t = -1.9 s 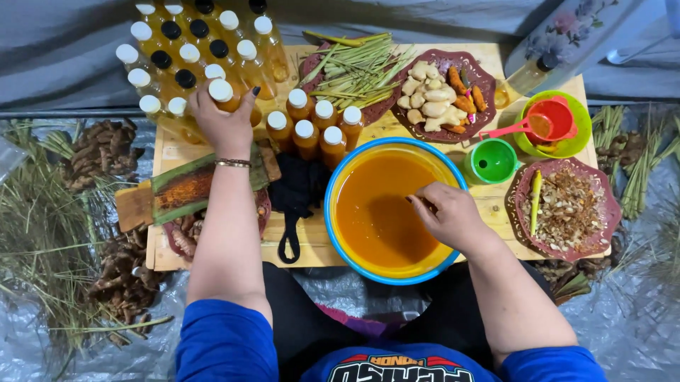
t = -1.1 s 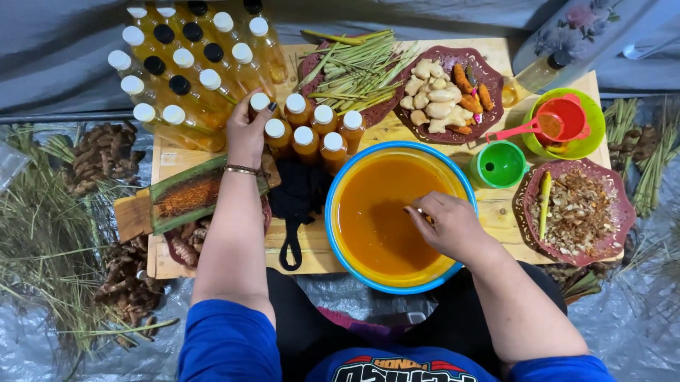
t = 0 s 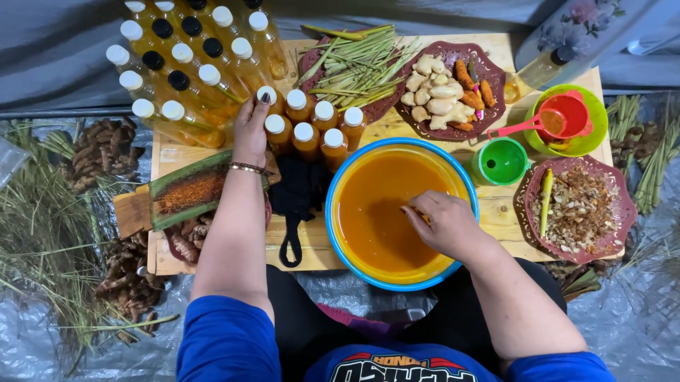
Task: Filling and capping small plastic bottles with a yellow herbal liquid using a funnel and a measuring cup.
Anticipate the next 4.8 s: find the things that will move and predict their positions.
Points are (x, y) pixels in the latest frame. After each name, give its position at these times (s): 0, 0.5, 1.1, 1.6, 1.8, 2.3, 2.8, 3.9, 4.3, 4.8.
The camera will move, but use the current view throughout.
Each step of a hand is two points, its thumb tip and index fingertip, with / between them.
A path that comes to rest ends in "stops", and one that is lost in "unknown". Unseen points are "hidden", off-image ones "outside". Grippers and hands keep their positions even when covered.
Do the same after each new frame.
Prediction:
clear plastic bottle: (199, 126) (199, 126) (197, 126) (190, 122) (347, 176) (388, 215) (396, 222) (378, 208) stops
white bottle cap: (172, 110) (172, 110) (182, 113) (138, 113) (324, 166) (386, 203) (423, 222) (463, 213) (472, 211) (472, 211)
left hand: (269, 96)/(260, 90) (200, 102)/(175, 81) (197, 118)/(173, 107) (155, 104)/(123, 102) (338, 169)/(319, 150) (417, 235)/(394, 187) (410, 241)/(398, 207) (395, 228)/(388, 194) stops
right hand: (408, 208)/(412, 208) (410, 207)/(415, 207) (407, 208)/(410, 208) (409, 205)/(411, 201) (388, 221)/(402, 179) (394, 233)/(399, 194) (410, 225)/(414, 207) (472, 211)/(471, 206) (486, 195)/(498, 181) (483, 179)/(493, 169)

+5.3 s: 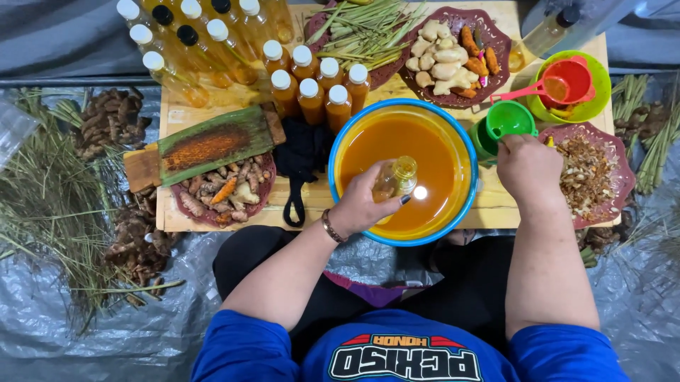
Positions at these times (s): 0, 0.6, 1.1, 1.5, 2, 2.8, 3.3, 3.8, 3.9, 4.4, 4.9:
clear plastic bottle: (394, 181) (394, 188) (394, 193) (395, 193) (400, 195) (375, 193) (363, 185) hidden hidden hidden hidden
green plastic funnel: (510, 122) (476, 150) (440, 173) (449, 169) (439, 172) (404, 180) (384, 156) (372, 155) stops
green measuring cup: (484, 138) (484, 138) (484, 138) (484, 138) (484, 138) (484, 138) (484, 138) (482, 124) (481, 124) (511, 99) (428, 152)
left hand: (401, 203)/(400, 164) (405, 209)/(400, 170) (415, 211)/(410, 167) (413, 208)/(405, 169) (415, 217)/(410, 175) (399, 208)/(400, 176) (395, 194)/(388, 180) (382, 187)/(376, 166) stops
right hand: (505, 145)/(508, 144) (476, 180)/(475, 182) (464, 192)/(455, 194) (466, 194)/(459, 197) (467, 196)/(461, 199) (523, 167)/(525, 131) (491, 163)/(495, 152) (474, 149)/(472, 158) (472, 151)/(469, 160) (514, 132)/(509, 143) (431, 184)/(437, 185)

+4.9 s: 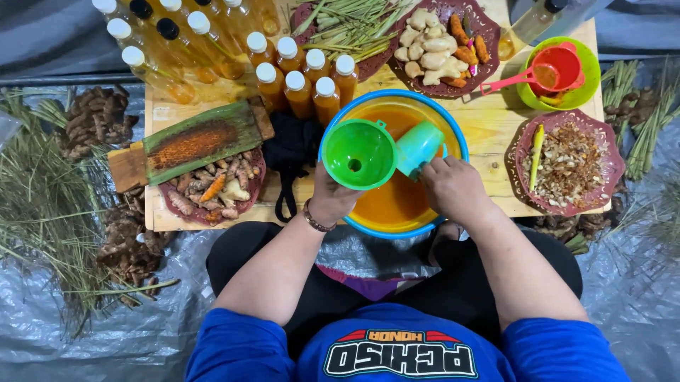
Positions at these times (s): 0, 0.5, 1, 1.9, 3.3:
green plastic funnel: (358, 155) (353, 156) (359, 159) (383, 189) (379, 188)
green measuring cup: (419, 147) (396, 184) hidden (400, 172) (407, 163)
left hand: (372, 182)/(363, 160) (368, 179)/(365, 165) (368, 179)/(363, 163) (391, 198)/(392, 183) (387, 196)/(389, 184)
right hand: (425, 177)/(432, 178) (424, 186)/(430, 190) (486, 160)/(485, 165) (483, 182)/(494, 182) (470, 193)/(487, 193)

